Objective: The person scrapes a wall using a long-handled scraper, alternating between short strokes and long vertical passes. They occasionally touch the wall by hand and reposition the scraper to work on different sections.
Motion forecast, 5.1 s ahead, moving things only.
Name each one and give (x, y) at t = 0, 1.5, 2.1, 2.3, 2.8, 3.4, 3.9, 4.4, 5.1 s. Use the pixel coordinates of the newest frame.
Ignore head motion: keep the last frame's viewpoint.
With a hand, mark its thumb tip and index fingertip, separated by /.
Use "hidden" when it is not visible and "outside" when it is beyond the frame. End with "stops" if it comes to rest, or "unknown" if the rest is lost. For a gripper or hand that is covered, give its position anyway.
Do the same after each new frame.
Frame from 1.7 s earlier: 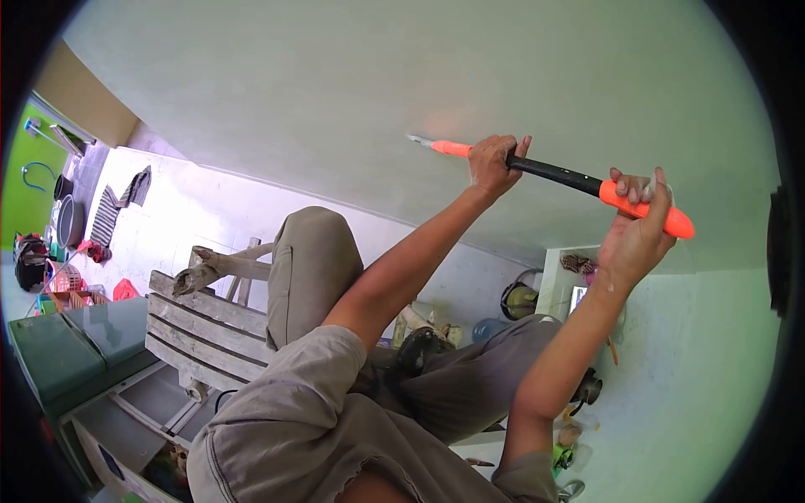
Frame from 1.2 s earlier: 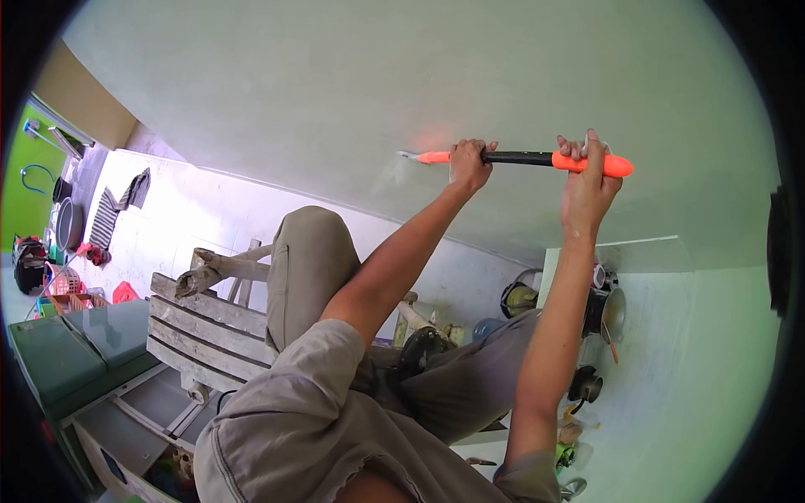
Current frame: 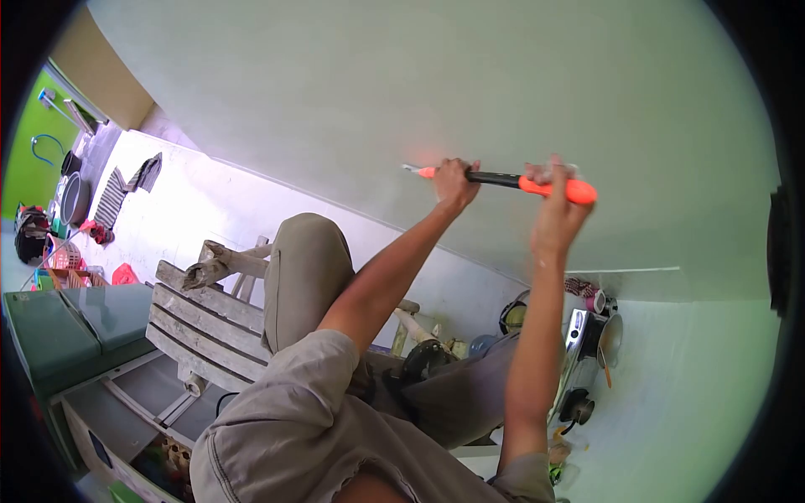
orange and black long-handled scraper: (485, 177) (436, 177) (493, 218) (509, 228) (552, 236) (548, 250) (517, 218) (516, 204) (528, 206)
left hand: (479, 164)/(466, 174) (441, 183)/(428, 184) (525, 224)/(508, 245) (559, 245)/(543, 257) (498, 224)/(494, 222) (501, 269)/(496, 244) (426, 232)/(408, 227) (425, 194)/(412, 189) (452, 194)/(442, 182)
right hand: (554, 159)/(545, 180) (462, 159)/(458, 171) (495, 259)/(479, 258) (524, 260)/(515, 251) (570, 233)/(562, 229) (562, 241)/(556, 237) (554, 217)/(545, 207) (555, 209)/(547, 203) (562, 210)/(551, 206)

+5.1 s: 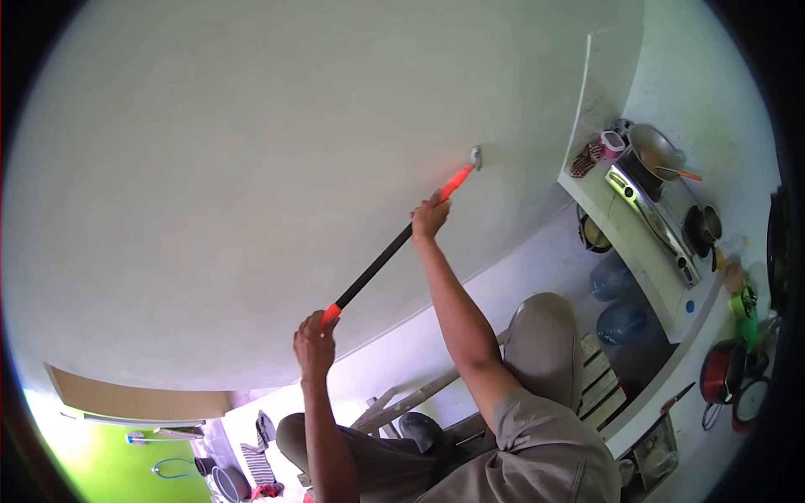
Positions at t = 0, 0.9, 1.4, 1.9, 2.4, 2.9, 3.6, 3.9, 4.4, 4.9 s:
orange and black long-handled scraper: (401, 239) (443, 224) (404, 259) (421, 246) (406, 257) (418, 249) (410, 245) (375, 275) (367, 279) (415, 234)
left hand: (334, 318)/(325, 317) (383, 304)/(373, 301) (345, 338)/(335, 335) (362, 317)/(351, 317) (351, 339)/(340, 338) (361, 331)/(349, 328) (357, 339)/(346, 336) (336, 365)/(324, 359) (334, 365)/(323, 360) (367, 324)/(358, 317)
right hand: (439, 189)/(433, 197) (472, 177)/(466, 184) (428, 218)/(425, 224) (449, 203)/(444, 211) (432, 213)/(429, 219) (441, 206)/(438, 213) (429, 201)/(430, 206) (391, 227)/(396, 226) (379, 233)/(387, 232) (434, 187)/(435, 192)

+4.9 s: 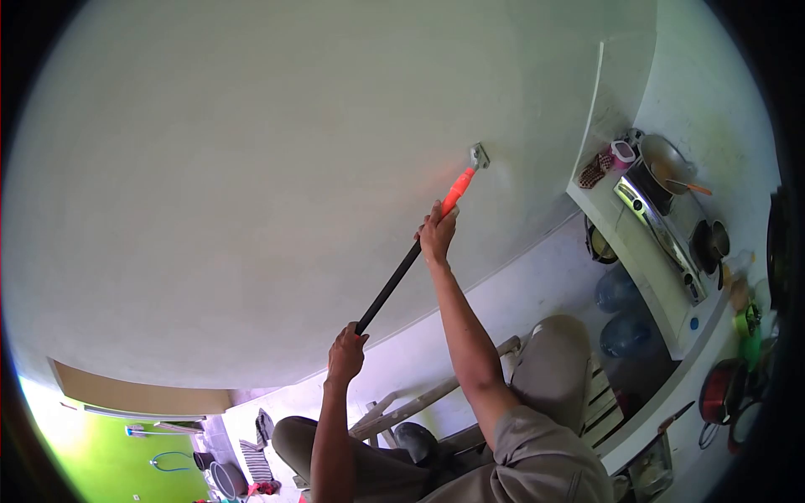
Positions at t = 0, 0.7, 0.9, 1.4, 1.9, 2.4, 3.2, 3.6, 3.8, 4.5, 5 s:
orange and black long-handled scraper: (416, 249) (364, 282) (358, 279) (387, 238) (385, 246) (396, 229) (391, 247) (409, 221) (362, 288) (420, 200) (364, 294)
left hand: (365, 337)/(357, 330) (345, 349)/(337, 345) (340, 344)/(332, 343) (356, 306)/(344, 306) (357, 314)/(347, 316) (363, 300)/(353, 301) (371, 310)/(361, 314) (378, 293)/(369, 296) (358, 338)/(349, 336) (394, 275)/(382, 275) (360, 341)/(353, 344)
right hand: (437, 201)/(438, 206) (369, 231)/(385, 224) (363, 233)/(379, 226) (399, 189)/(407, 194) (395, 198)/(406, 200) (410, 178)/(419, 185) (401, 195)/(415, 193) (417, 171)/(428, 175) (362, 233)/(377, 227) (431, 142)/(441, 148) (365, 241)/(382, 238)

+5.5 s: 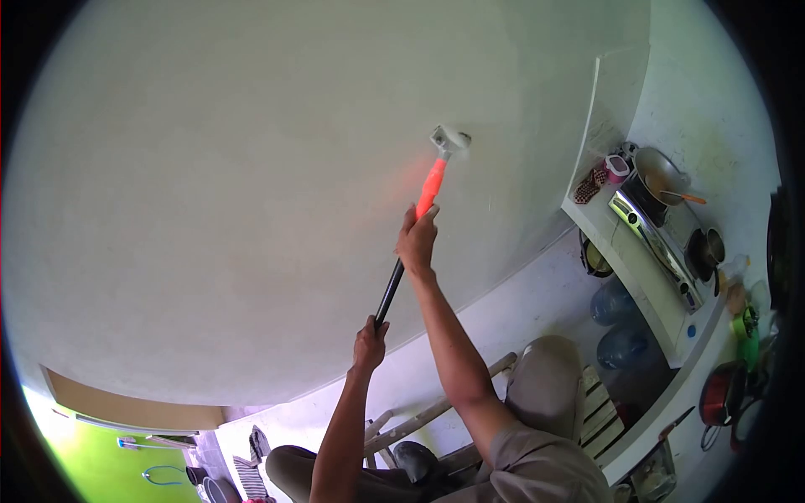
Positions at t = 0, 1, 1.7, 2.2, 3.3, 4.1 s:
orange and black long-handled scraper: (401, 263) (396, 255) (382, 314) (394, 346) (350, 352) (398, 388)
left hand: (385, 325)/(376, 326) (376, 320)/(367, 324) (376, 362)/(369, 364) (386, 390)/(379, 388) (283, 430)/(274, 429) (342, 464)/(342, 461)
right hand: (409, 208)/(420, 211) (406, 200)/(416, 204) (388, 258)/(400, 259) (405, 292)/(414, 295) (383, 305)/(375, 312) (414, 341)/(417, 347)

